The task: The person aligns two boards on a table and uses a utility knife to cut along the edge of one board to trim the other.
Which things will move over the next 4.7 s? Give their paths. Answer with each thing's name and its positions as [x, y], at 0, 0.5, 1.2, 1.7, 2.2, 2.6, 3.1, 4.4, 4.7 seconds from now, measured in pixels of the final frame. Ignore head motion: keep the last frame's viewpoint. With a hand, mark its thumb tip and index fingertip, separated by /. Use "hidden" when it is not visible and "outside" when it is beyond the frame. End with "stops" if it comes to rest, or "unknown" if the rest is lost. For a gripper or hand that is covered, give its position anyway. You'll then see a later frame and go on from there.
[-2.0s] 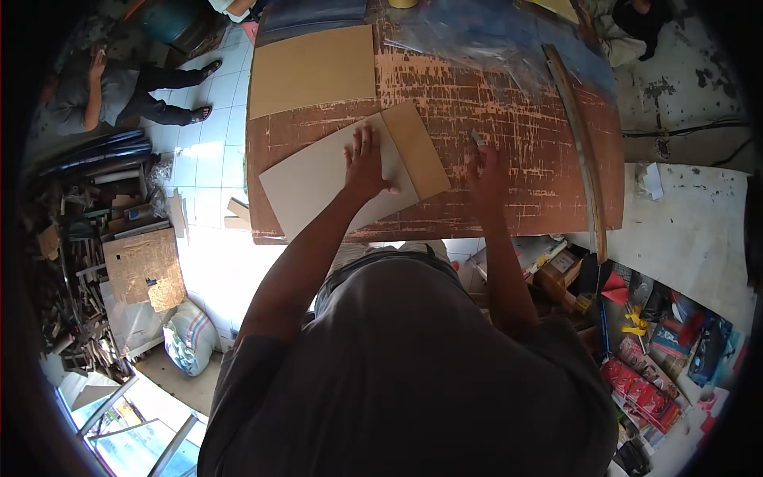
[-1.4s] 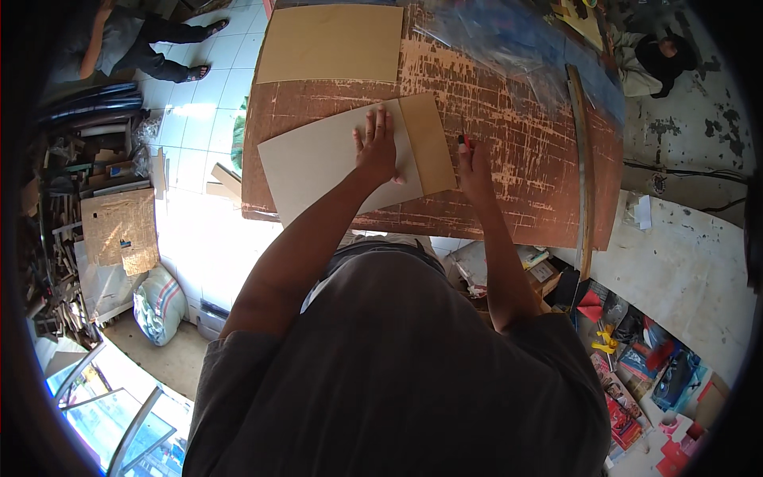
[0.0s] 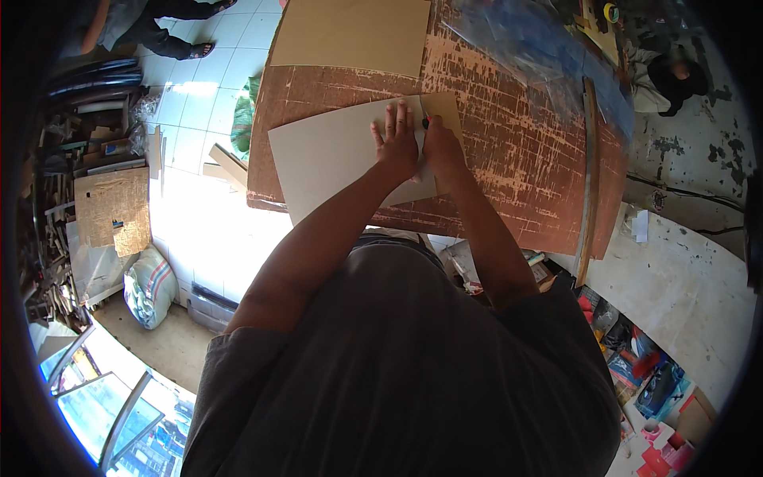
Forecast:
red utility knife: [426, 123] [429, 141] [435, 172] [439, 198] [440, 210] [442, 216] [455, 170] [429, 141] [437, 184]
right hand: [431, 133]/[433, 128] [426, 157]/[436, 145] [436, 178]/[442, 176] [439, 202]/[445, 199] [440, 221]/[445, 212] [442, 226]/[445, 220] [451, 182]/[458, 177] [427, 142]/[434, 145] [432, 186]/[441, 187]

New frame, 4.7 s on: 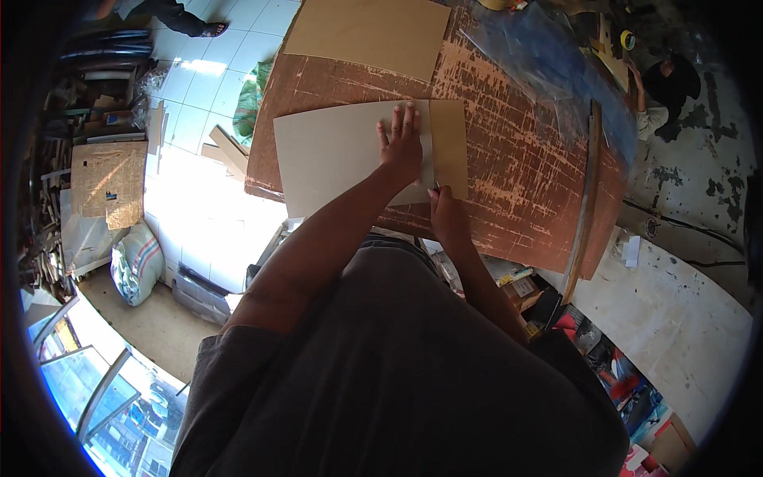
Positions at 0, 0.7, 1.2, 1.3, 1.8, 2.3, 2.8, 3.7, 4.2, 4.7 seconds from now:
red utility knife: [436, 190] [454, 209] [433, 112] [432, 112] [432, 117] [435, 184] [437, 214] [436, 112] [431, 115] [433, 145]
right hand: [431, 191]/[440, 193] [448, 209]/[455, 210] [430, 115]/[439, 124] [428, 114]/[437, 125] [428, 118]/[435, 129] [432, 185]/[440, 193] [433, 219]/[441, 219] [431, 113]/[440, 124] [426, 112]/[434, 125] [430, 143]/[436, 151]

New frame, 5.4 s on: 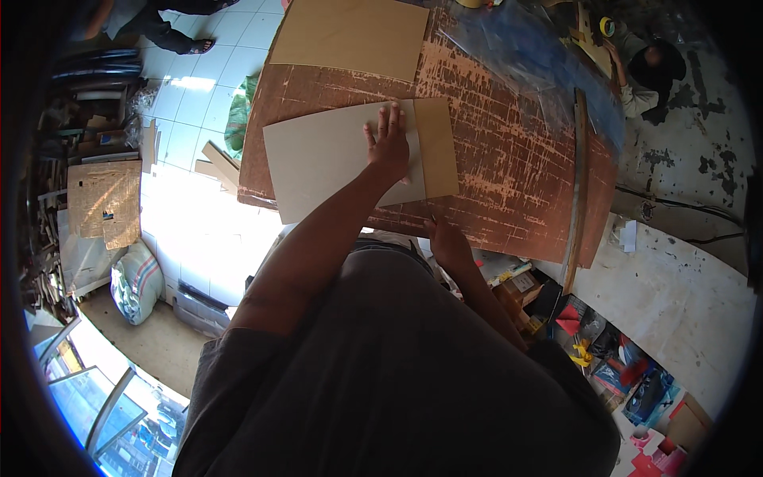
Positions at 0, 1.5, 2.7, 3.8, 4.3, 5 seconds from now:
red utility knife: [433, 218] [423, 151] [430, 204] [522, 176] [527, 196] [527, 196]
grey board: hidden [344, 159] hidden [339, 158] [343, 158] [324, 166]
brown offcut strip: hidden hidden hidden hidden [439, 137] [405, 147]
right hand: [431, 218]/[437, 225] [421, 146]/[429, 156] [425, 207]/[434, 211] [518, 177]/[531, 180] [445, 167]/[464, 162] [432, 175]/[425, 170]

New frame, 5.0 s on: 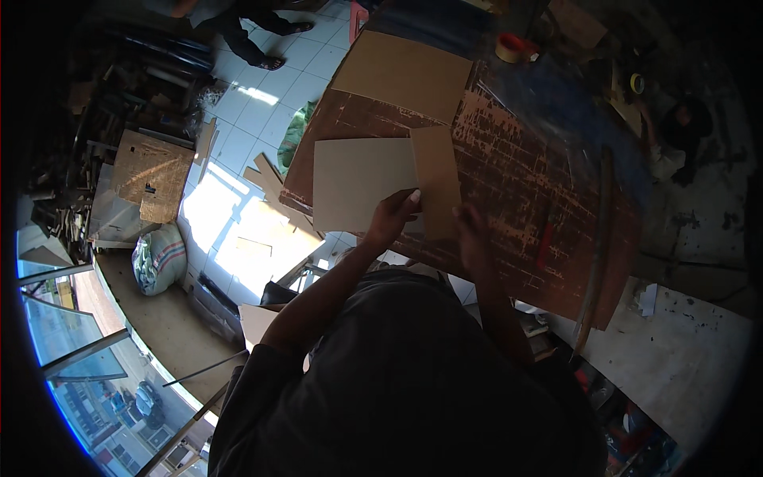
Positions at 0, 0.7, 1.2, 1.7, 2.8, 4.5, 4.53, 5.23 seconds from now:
grey board: [362, 185] [382, 184] [387, 184] [380, 186] [407, 81] [532, 133] stops
brown offcut strip: [436, 181] [241, 229] hidden hidden hidden hidden hidden hidden
stack of brown boards: [403, 75] [403, 75] [403, 75] [403, 75] [403, 75] [400, 74] [402, 73] [386, 122]
left hand: [414, 194]/[418, 194] [244, 216]/[241, 218] [325, 201]/[318, 193] [311, 198]/[307, 192] [348, 75]/[346, 71] [349, 97]/[343, 83] [349, 96]/[343, 83] [324, 134]/[335, 126]
right hand: [457, 209]/[452, 206] [453, 195]/[453, 195] [452, 202]/[459, 200] [450, 212]/[460, 209] [472, 109]/[475, 110] [460, 130]/[465, 130] [460, 130]/[465, 131] [442, 186]/[441, 180]

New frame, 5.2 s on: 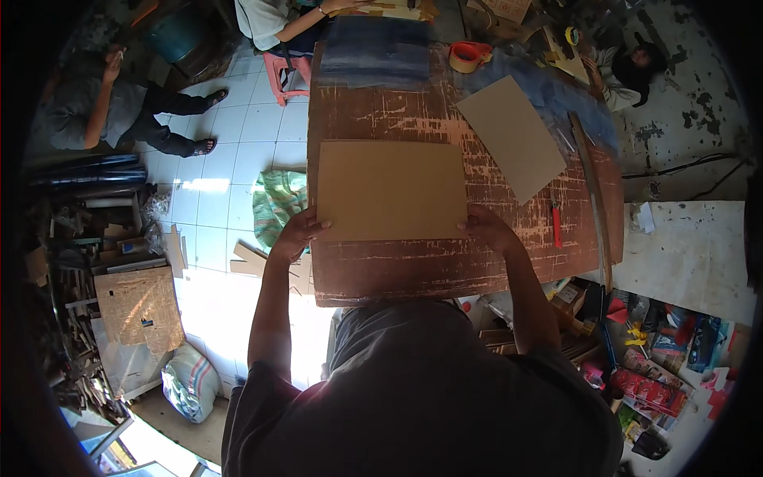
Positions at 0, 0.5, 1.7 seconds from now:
stack of brown boards: [391, 190] [408, 219] [419, 217]
left hand: [329, 223]/[332, 207] [349, 230]/[346, 220] [340, 215]/[345, 207]
right hand: [461, 224]/[455, 217] [468, 220]/[469, 208] [494, 185]/[480, 180]

